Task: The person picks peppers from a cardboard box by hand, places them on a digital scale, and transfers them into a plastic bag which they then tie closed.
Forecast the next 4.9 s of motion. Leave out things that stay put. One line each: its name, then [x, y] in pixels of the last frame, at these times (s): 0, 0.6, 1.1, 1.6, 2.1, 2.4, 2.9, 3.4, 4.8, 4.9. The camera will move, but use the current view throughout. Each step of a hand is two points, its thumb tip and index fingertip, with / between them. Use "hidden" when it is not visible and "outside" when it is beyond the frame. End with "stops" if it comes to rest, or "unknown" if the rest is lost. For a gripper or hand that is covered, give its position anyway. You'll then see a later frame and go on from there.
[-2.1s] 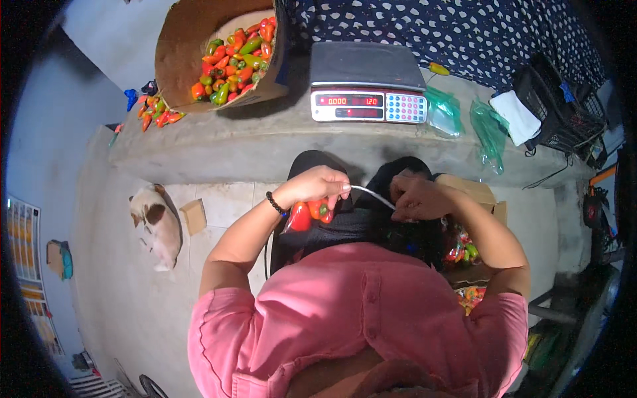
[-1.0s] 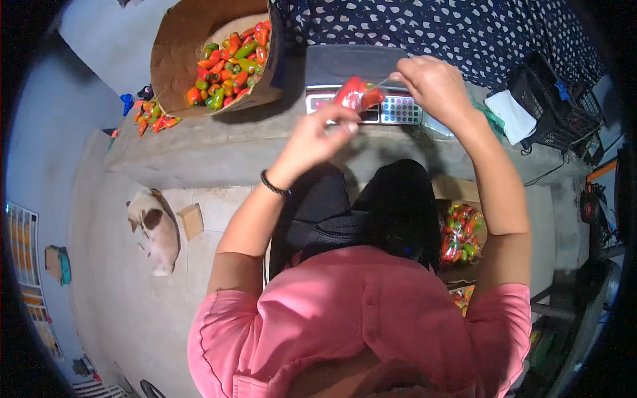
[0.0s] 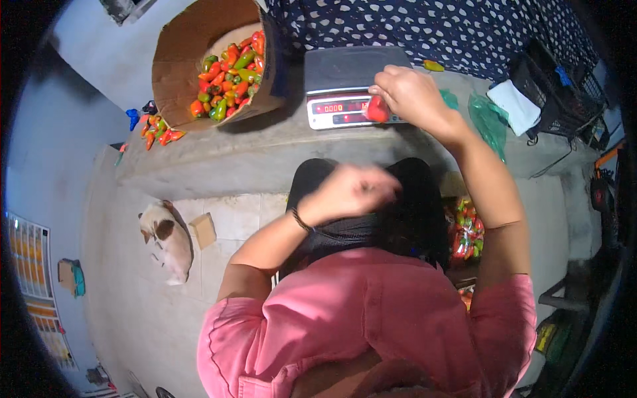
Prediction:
clear bag filled with peppers: [376, 108] [355, 185] [361, 155] [377, 141] [367, 158] [364, 137] [362, 163] [380, 169] [382, 156] [379, 178]
left hand: [387, 199]/[390, 190] [366, 163]/[372, 164] [351, 141]/[346, 142] [359, 126]/[361, 133] [353, 132]/[355, 133] [348, 131]/[351, 130] [351, 142]/[351, 142] [363, 138]/[369, 141] [359, 129]/[365, 120] [366, 152]/[363, 151]
right hand: [374, 89]/[386, 88] [379, 101]/[388, 95] [382, 147]/[385, 164] [397, 169]/[391, 179] [400, 112]/[399, 120] [372, 149]/[372, 149] [392, 130]/[394, 139] [383, 157]/[377, 164] [383, 125]/[374, 122] [373, 145]/[373, 146]

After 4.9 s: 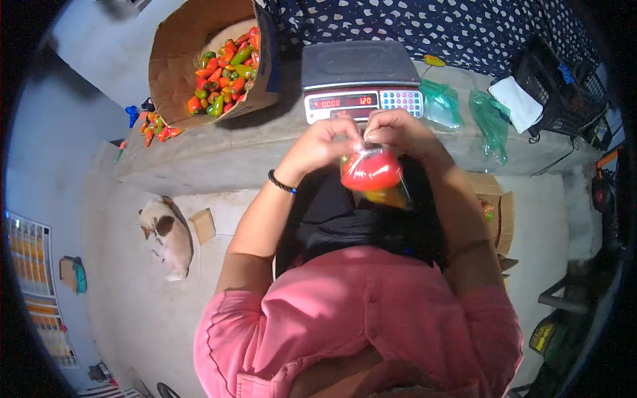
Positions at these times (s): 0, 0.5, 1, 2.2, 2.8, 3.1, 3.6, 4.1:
clear bag filled with peppers: [373, 175] [397, 175] [395, 186] [403, 192] stops
left hand: [359, 149]/[357, 148] [393, 156]/[392, 154] [398, 160]/[399, 157] [400, 164]/[402, 163] stops
right hand: [368, 142]/[368, 142] [403, 149]/[409, 148] [405, 164]/[408, 157] [405, 168]/[411, 166] [407, 166]/[414, 168] [409, 166]/[414, 166] [412, 165]/[417, 166] [408, 170]/[411, 168]

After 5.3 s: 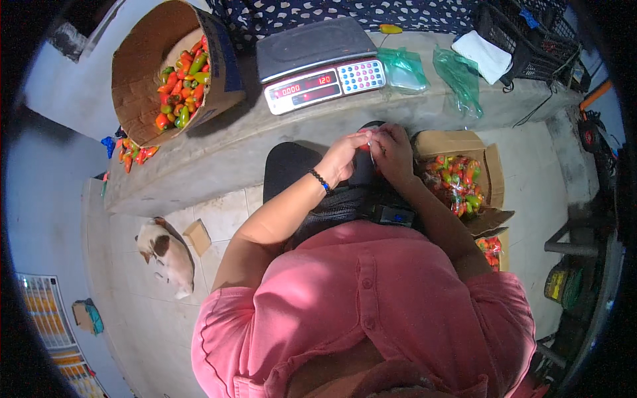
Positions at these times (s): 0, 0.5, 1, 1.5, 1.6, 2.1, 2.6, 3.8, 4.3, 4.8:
clear bag filled with peppers: [366, 142] [366, 146] [373, 148] [371, 133] [370, 127] [440, 153] hidden hidden hidden hidden
left hand: [367, 133]/[373, 136] [368, 135]/[371, 136] [368, 137]/[371, 139] [367, 136]/[369, 138] [371, 144]/[372, 144] [334, 132]/[335, 130] [292, 125]/[294, 125] [213, 95]/[207, 78] [212, 86]/[213, 70] [218, 83]/[220, 73]
right hand: [373, 144]/[377, 138] [372, 142]/[376, 134] [375, 145]/[376, 136] [375, 133]/[376, 128] [381, 122]/[383, 117] [460, 142]/[457, 141] [424, 159]/[426, 160] [385, 140]/[390, 128] stops

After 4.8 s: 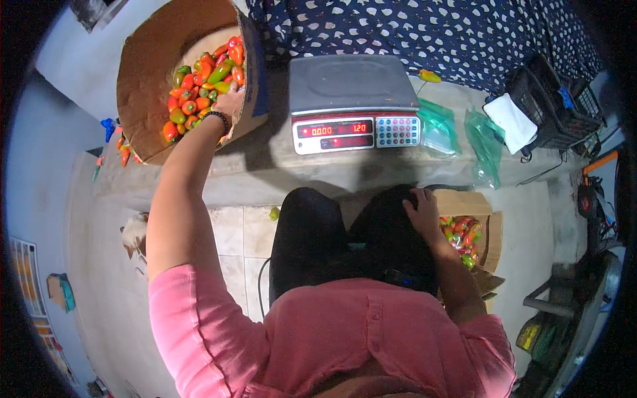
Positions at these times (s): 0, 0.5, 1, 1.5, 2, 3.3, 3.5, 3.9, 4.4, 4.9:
handful of red and green peppers: [235, 92] [235, 84] [328, 57] [358, 78] [366, 82] [359, 83] stops
left hand: [239, 99]/[243, 87] [246, 90]/[239, 72] [342, 63]/[333, 40] [370, 85]/[364, 70] [386, 94]/[384, 70] [318, 174]/[311, 157] [317, 175]/[313, 159] [318, 177]/[315, 161] [317, 182]/[315, 166] [319, 180]/[318, 165]
right hand: [405, 203]/[413, 192] [405, 202]/[414, 190] [401, 202]/[410, 191] [400, 204]/[409, 190] [402, 205]/[410, 192] [402, 201]/[411, 189] [402, 202]/[412, 189] [409, 193]/[415, 184] [424, 135]/[425, 133] [431, 128]/[437, 122]

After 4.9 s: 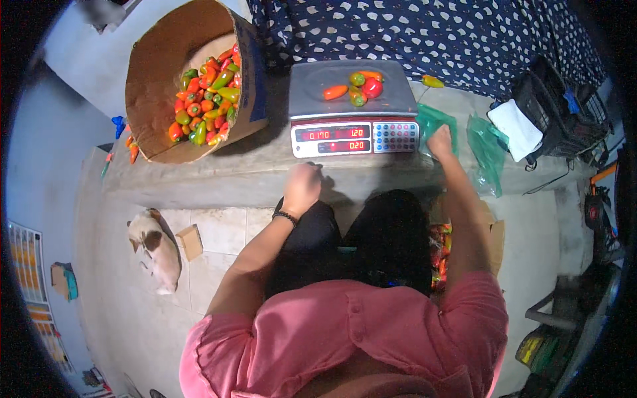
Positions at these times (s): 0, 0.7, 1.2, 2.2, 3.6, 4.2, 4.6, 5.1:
empty clear plastic bag: [437, 145] [443, 137] [423, 155] [407, 184] [409, 205] [362, 204] [353, 214] [353, 222]
left hand: [315, 183]/[315, 169] [316, 185]/[316, 172] [339, 188]/[336, 159] [350, 197]/[354, 190] [345, 195]/[350, 194] [342, 185]/[344, 189] [335, 184]/[343, 186] [332, 189]/[340, 189]
right hand: [432, 134]/[438, 128] [437, 140]/[435, 137] [395, 161]/[396, 161] [451, 158]/[446, 155] [501, 193]/[500, 185] [365, 197]/[369, 182] [352, 194]/[354, 168] [348, 190]/[349, 185]

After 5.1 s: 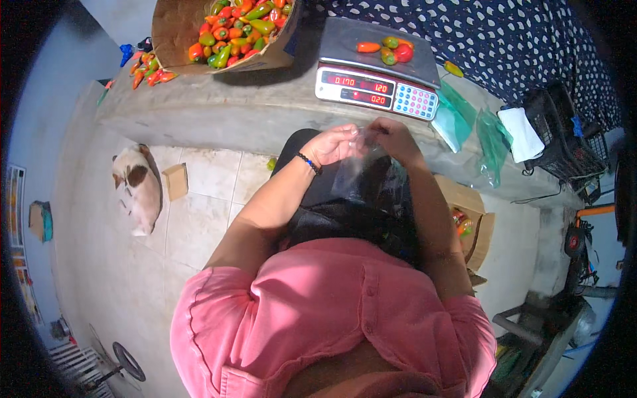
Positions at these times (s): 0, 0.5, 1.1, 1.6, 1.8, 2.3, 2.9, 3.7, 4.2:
empty clear plastic bag: [366, 168] [371, 167] [360, 168] [358, 169] [361, 167] [364, 154] [370, 161] [373, 165] [364, 158]
right hand: [368, 135]/[368, 132] [374, 129]/[378, 123] [349, 154]/[363, 138] [353, 148]/[363, 139] [360, 144]/[365, 141] [370, 134]/[375, 125] [348, 137]/[360, 138] [363, 133]/[370, 133] [364, 137]/[370, 140]

